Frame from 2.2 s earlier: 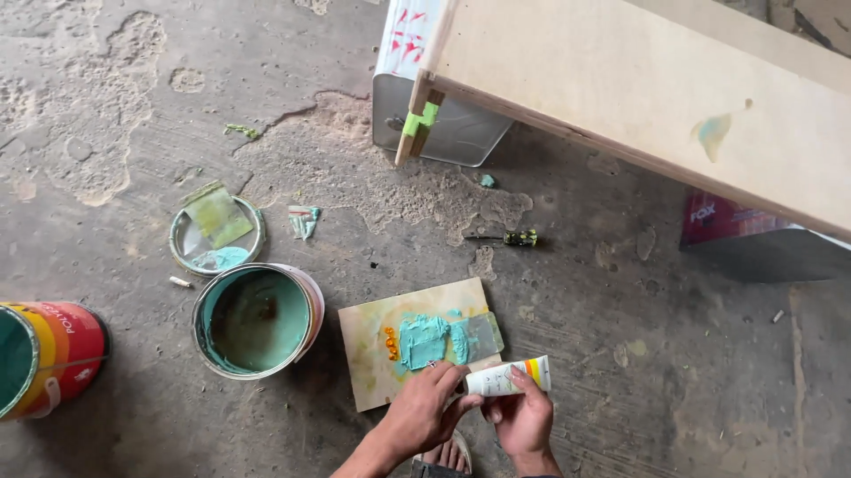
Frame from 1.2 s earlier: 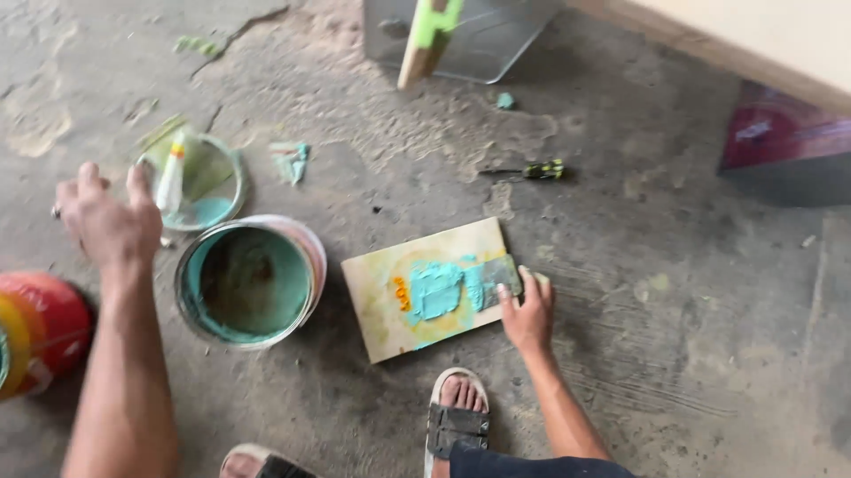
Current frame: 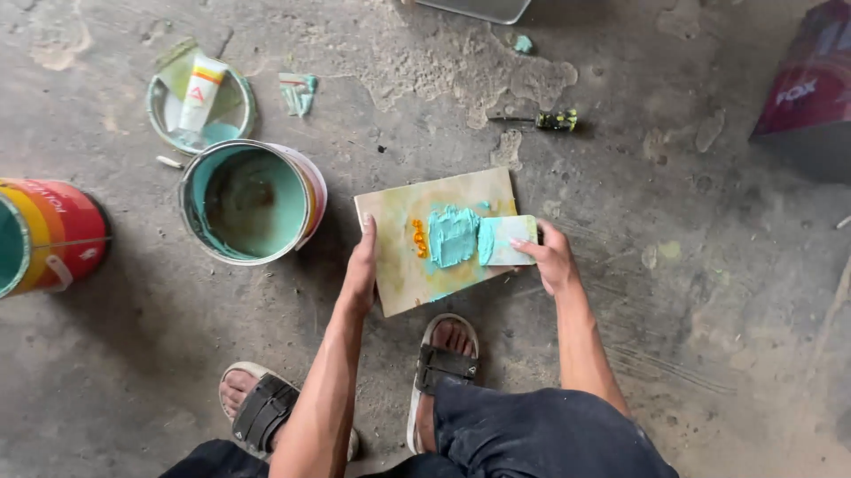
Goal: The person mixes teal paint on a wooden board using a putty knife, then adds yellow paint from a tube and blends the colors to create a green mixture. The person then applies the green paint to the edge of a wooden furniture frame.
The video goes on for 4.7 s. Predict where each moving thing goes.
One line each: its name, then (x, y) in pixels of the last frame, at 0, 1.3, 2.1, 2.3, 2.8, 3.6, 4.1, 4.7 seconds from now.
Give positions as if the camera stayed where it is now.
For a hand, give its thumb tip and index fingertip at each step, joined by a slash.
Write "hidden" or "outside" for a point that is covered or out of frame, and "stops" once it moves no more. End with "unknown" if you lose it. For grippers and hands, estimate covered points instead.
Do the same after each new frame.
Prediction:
wooden mixing board: (437, 240) (444, 233) (468, 189) (453, 240) (436, 233) (431, 239) (439, 239) (443, 242)
metal putty knife: (509, 240) (453, 228) (521, 210) (467, 262) (452, 306) (436, 296) (422, 276) (440, 235)
left hand: (376, 204)/(412, 228) (390, 208)/(386, 246) (426, 277)/(424, 284) (405, 239)/(395, 276) (368, 210)/(376, 241) (366, 204)/(369, 228) (366, 206)/(367, 227) (372, 205)/(371, 230)
right hand: (509, 240)/(518, 226) (475, 256)/(460, 227) (523, 225)/(527, 224) (481, 268)/(468, 256) (484, 323)/(455, 293) (462, 313)/(434, 279) (467, 322)/(442, 267) (483, 260)/(448, 228)

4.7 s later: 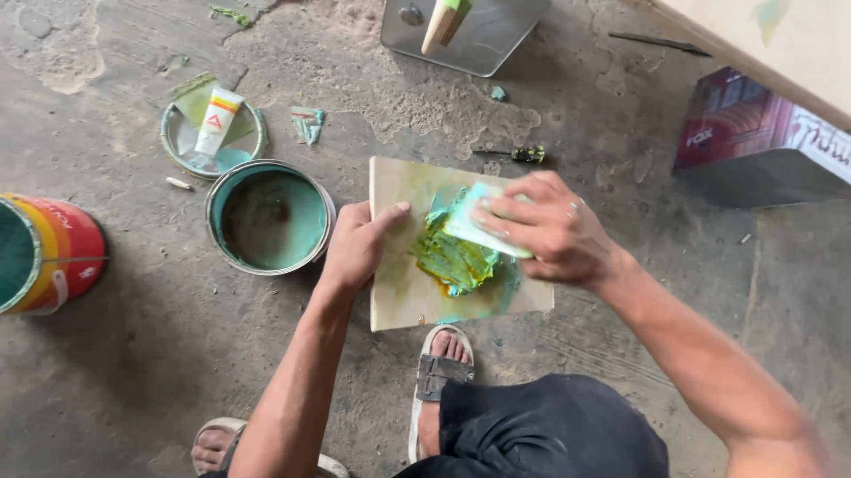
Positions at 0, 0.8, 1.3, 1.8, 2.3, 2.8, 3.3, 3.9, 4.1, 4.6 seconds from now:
wooden mixing board: (457, 244) (505, 187) (453, 210) (450, 209) (439, 218) (452, 212) (456, 196) (486, 175) (491, 190) (478, 219)
metal putty knife: (484, 220) (534, 220) (482, 224) (477, 259) (468, 252) (471, 235) (514, 200) (497, 245) (525, 225) (528, 200)
left hand: (408, 207)/(404, 230) (466, 274)/(474, 244) (435, 252)/(428, 276) (410, 211)/(417, 241) (400, 211)/(409, 233) (407, 208)/(415, 233) (407, 203)/(413, 230) (454, 240)/(447, 263) (455, 248)/(449, 271) (442, 225)/(440, 256)
right hand: (512, 245)/(479, 221) (525, 225)/(535, 222) (492, 239)/(471, 233) (498, 273)/(485, 271) (462, 282)/(473, 274) (475, 260)/(471, 243) (529, 211)/(512, 195) (504, 249)/(501, 223) (532, 233)/(535, 217) (540, 225)/(522, 203)

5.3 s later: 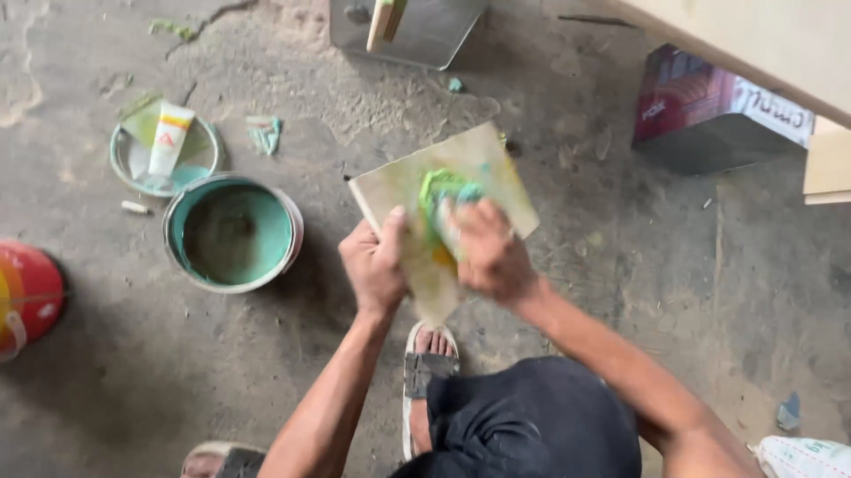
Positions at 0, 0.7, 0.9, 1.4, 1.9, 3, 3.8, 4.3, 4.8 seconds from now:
wooden mixing board: (443, 214) (428, 217) (421, 230) (432, 221) (429, 211) (466, 177) (487, 197) (429, 188) (437, 205)
metal putty knife: (455, 219) (477, 254) (478, 263) (480, 203) (496, 223) (494, 248) (518, 216) (480, 189) (487, 222)
left hand: (390, 219)/(395, 246) (378, 210)/(386, 232) (369, 210)/(373, 233) (378, 210)/(384, 226) (374, 210)/(380, 229) (440, 253)/(434, 261) (444, 276)/(451, 238) (392, 262)/(389, 275) (395, 261)/(398, 271)
right hand: (469, 251)/(454, 235) (495, 277)/(479, 255) (496, 294)/(478, 268) (492, 234)/(473, 199) (496, 258)/(468, 227) (486, 253)/(485, 254) (518, 218)/(522, 209) (477, 208)/(480, 218) (488, 228)/(474, 214)

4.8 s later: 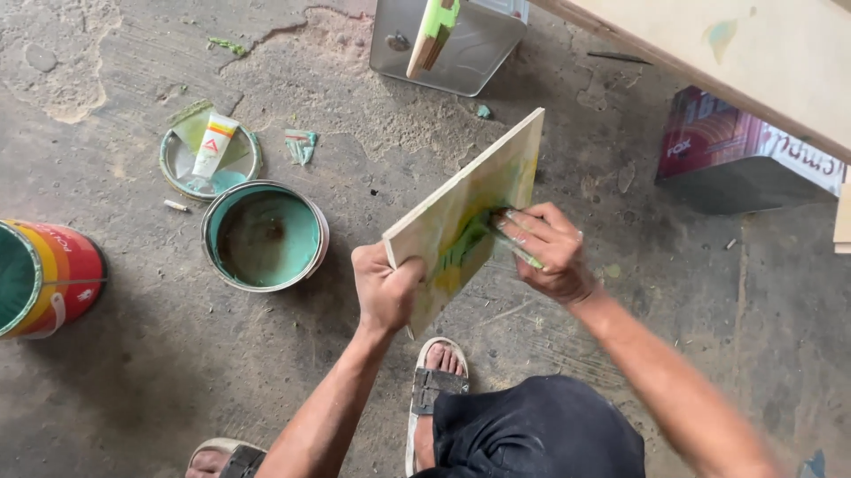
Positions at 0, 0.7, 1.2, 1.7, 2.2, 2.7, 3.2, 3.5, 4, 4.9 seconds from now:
wooden mixing board: (464, 219) (500, 195) (465, 221) (460, 222) (449, 237) (464, 239) (454, 236) (452, 239) (470, 231) (460, 232)
metal putty knife: (511, 239) (503, 258) (565, 239) (511, 236) (473, 286) (496, 244) (475, 283) (467, 276) (503, 226) (489, 276)
left hand: (419, 270)/(421, 280) (455, 278)/(471, 244) (424, 271)/(432, 272) (405, 249)/(401, 248) (392, 247)/(390, 246) (395, 251)/(392, 248) (398, 240)/(396, 237) (387, 243)/(383, 243) (395, 244)/(392, 241) (401, 242)/(397, 240)
right hand: (511, 245)/(498, 230) (482, 263)/(488, 263) (555, 257)/(568, 234) (520, 263)/(510, 223) (503, 315)/(469, 283) (510, 285)/(489, 235) (501, 317)/(470, 288) (488, 300)/(460, 275) (518, 262)/(502, 223) (519, 305)/(493, 279)

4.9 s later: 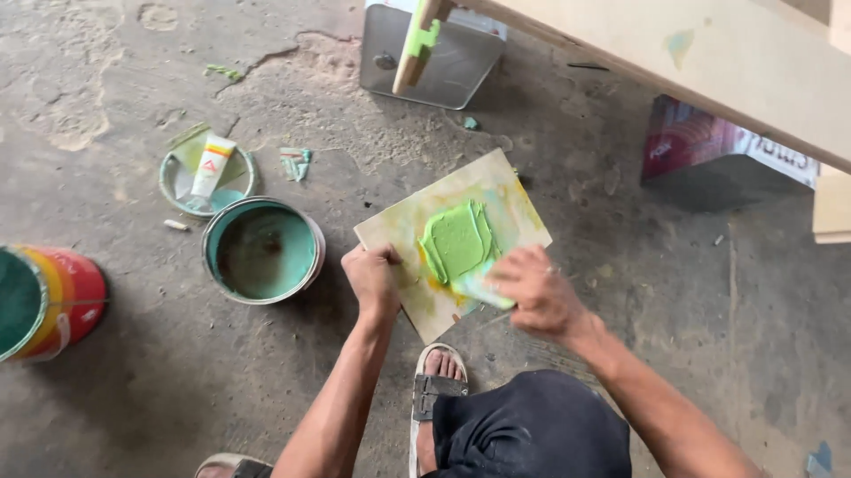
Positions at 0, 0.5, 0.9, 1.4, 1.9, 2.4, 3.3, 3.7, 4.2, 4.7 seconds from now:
wooden mixing board: (453, 243) (463, 242) (460, 249) (473, 218) (467, 211) (479, 227) (505, 201) (484, 202) (485, 200) (494, 229)
metal putty knife: (483, 284) (458, 263) (478, 234) (528, 245) (508, 238) (536, 236) (511, 257) (500, 255) (485, 276) (489, 286)
left hand: (396, 255)/(392, 253) (397, 251)/(393, 249) (405, 259)/(401, 252) (430, 275)/(427, 281) (427, 282)/(440, 271) (429, 284)/(428, 294) (441, 294)/(463, 259) (435, 276)/(452, 255) (434, 280)/(450, 246) (450, 294)/(466, 270)
right hand: (514, 311)/(487, 287) (482, 277)/(455, 261) (489, 247)/(471, 233) (534, 268)/(542, 256) (506, 257)/(508, 253) (540, 235)/(526, 226) (492, 262)/(512, 254) (503, 269)/(488, 259) (486, 294)/(479, 293) (482, 301)/(490, 297)

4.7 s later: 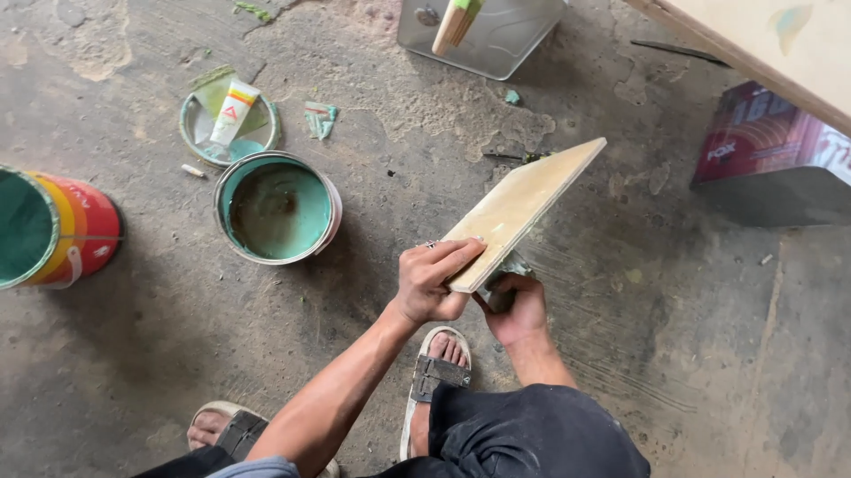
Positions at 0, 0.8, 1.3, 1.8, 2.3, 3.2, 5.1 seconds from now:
white tube with yellow stripe: (233, 114) (233, 114) (233, 114) (233, 114) (198, 121) (166, 133) hidden
wooden mixing board: (523, 212) (462, 248) (456, 257) stops
metal putty knife: (507, 272) (553, 263) (507, 254) (490, 277) (478, 272) (487, 273) hidden
round metal can lid: (229, 123) (229, 123) (229, 123) (236, 126) (187, 130) (77, 128) hidden
green-stained flat scraper: (213, 92) (213, 92) (213, 92) (213, 92) (179, 100) (197, 107) hidden
left hand: (464, 277)/(485, 254) (402, 253)/(408, 241) (223, 272)/(239, 267) (201, 125)/(174, 130) (123, 142)/(120, 121) (20, 144)/outside outside
right hand: (497, 287)/(506, 284) (553, 278)/(550, 254) (508, 263)/(511, 233) (494, 284)/(498, 258) (481, 278)/(485, 251) (494, 280)/(493, 257) unknown

